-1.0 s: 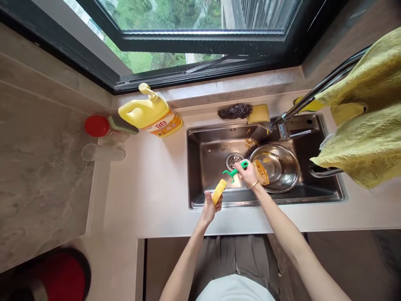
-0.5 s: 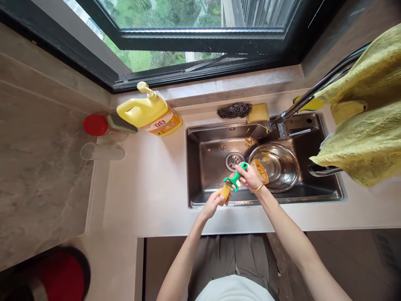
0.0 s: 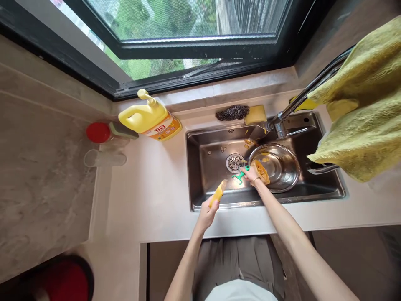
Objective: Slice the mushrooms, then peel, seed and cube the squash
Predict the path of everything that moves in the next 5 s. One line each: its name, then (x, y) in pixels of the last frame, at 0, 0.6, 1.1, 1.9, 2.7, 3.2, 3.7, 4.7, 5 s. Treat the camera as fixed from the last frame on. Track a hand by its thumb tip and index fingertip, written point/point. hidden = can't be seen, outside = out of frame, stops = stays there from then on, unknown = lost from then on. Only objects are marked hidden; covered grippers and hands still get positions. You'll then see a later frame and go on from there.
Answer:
green vegetable peeler: (242, 174) (241, 170) (242, 171) (242, 170) (244, 169) (243, 168) (239, 170) (230, 181) (245, 170)
left hand: (217, 197)/(218, 204) (217, 199)/(220, 204) (215, 195)/(221, 198) (218, 193)/(221, 199) (219, 196)/(222, 199) (218, 197)/(221, 198) (219, 197)/(222, 194) (224, 196)/(229, 199) (217, 196)/(221, 198)
right hand: (234, 167)/(241, 170) (235, 161)/(242, 164) (238, 163)/(244, 165) (237, 162)/(243, 165) (242, 159)/(247, 162) (238, 159)/(244, 162) (240, 162)/(244, 165) (231, 169)/(234, 170) (242, 162)/(246, 164)

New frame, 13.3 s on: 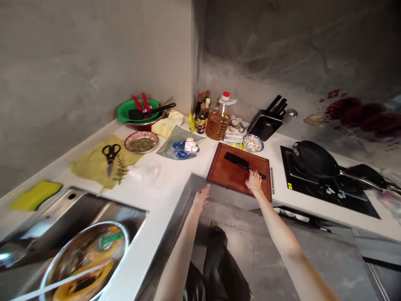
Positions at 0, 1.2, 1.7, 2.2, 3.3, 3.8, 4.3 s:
brown wooden cutting board: (240, 171) (244, 182) (202, 212) (107, 296) (103, 294) stops
black cleaver: (241, 163) (272, 171) (238, 183) (168, 238) (162, 238) stops
chrome faucet spout: hidden hidden outside outside (37, 286) outside outside
left hand: (208, 187)/(207, 190) (214, 188)/(216, 189) (139, 257)/(154, 248) outside (92, 259)/(91, 257) (60, 291)/(58, 287) (44, 288)/(40, 287)
right hand: (247, 181)/(248, 172) (276, 182)/(274, 182) (239, 207)/(242, 209) (163, 275)/(168, 274) (161, 277)/(165, 277) stops

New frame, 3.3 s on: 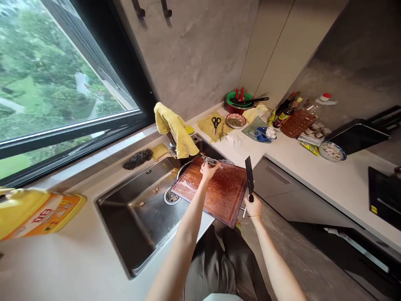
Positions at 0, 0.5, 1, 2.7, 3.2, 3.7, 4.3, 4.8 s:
brown wooden cutting board: (213, 188) (214, 189) (214, 188) (213, 186) (216, 188) (241, 171) (249, 169) (260, 167)
black cleaver: (249, 177) (249, 177) (249, 177) (248, 179) (256, 178) (305, 117) (325, 75) (363, 44)
chrome faucet spout: (208, 161) (199, 163) (200, 159) hidden (192, 158) stops
left hand: (220, 165)/(217, 165) (207, 171)/(204, 170) (208, 164)/(203, 164) unknown
right hand: (247, 196)/(248, 199) (247, 197)/(247, 199) (247, 197)/(247, 200) (247, 198)/(247, 201) (253, 197)/(254, 201) (283, 162)/(290, 167) (286, 152)/(295, 156) (308, 143)/(320, 148)

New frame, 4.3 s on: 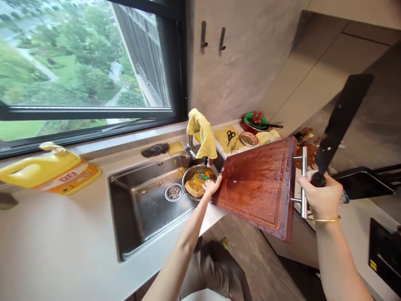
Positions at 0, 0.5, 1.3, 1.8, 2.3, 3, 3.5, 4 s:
brown wooden cutting board: (257, 186) (271, 185) (245, 213) (307, 217) (316, 210) (308, 192) stops
black cleaver: (340, 125) (375, 114) (290, 190) (352, 237) (347, 225) (264, 177) (205, 177) hidden
right hand: (299, 177)/(306, 182) (320, 174)/(329, 180) (289, 212)/(292, 218) (351, 253)/(348, 255) (353, 238)/(348, 239) (276, 188)/(273, 188) (215, 181)/(216, 179) unknown

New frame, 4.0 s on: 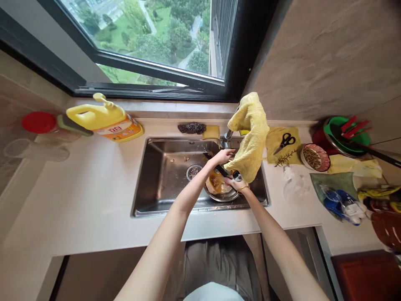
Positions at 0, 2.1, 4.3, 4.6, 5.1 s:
green vegetable peeler: (227, 173) (227, 173) (227, 183) (230, 184) (236, 182)
left hand: (232, 153)/(236, 150) (286, 210)/(286, 206) (222, 182)/(221, 182) (229, 182)/(224, 179) (223, 186)/(219, 181)

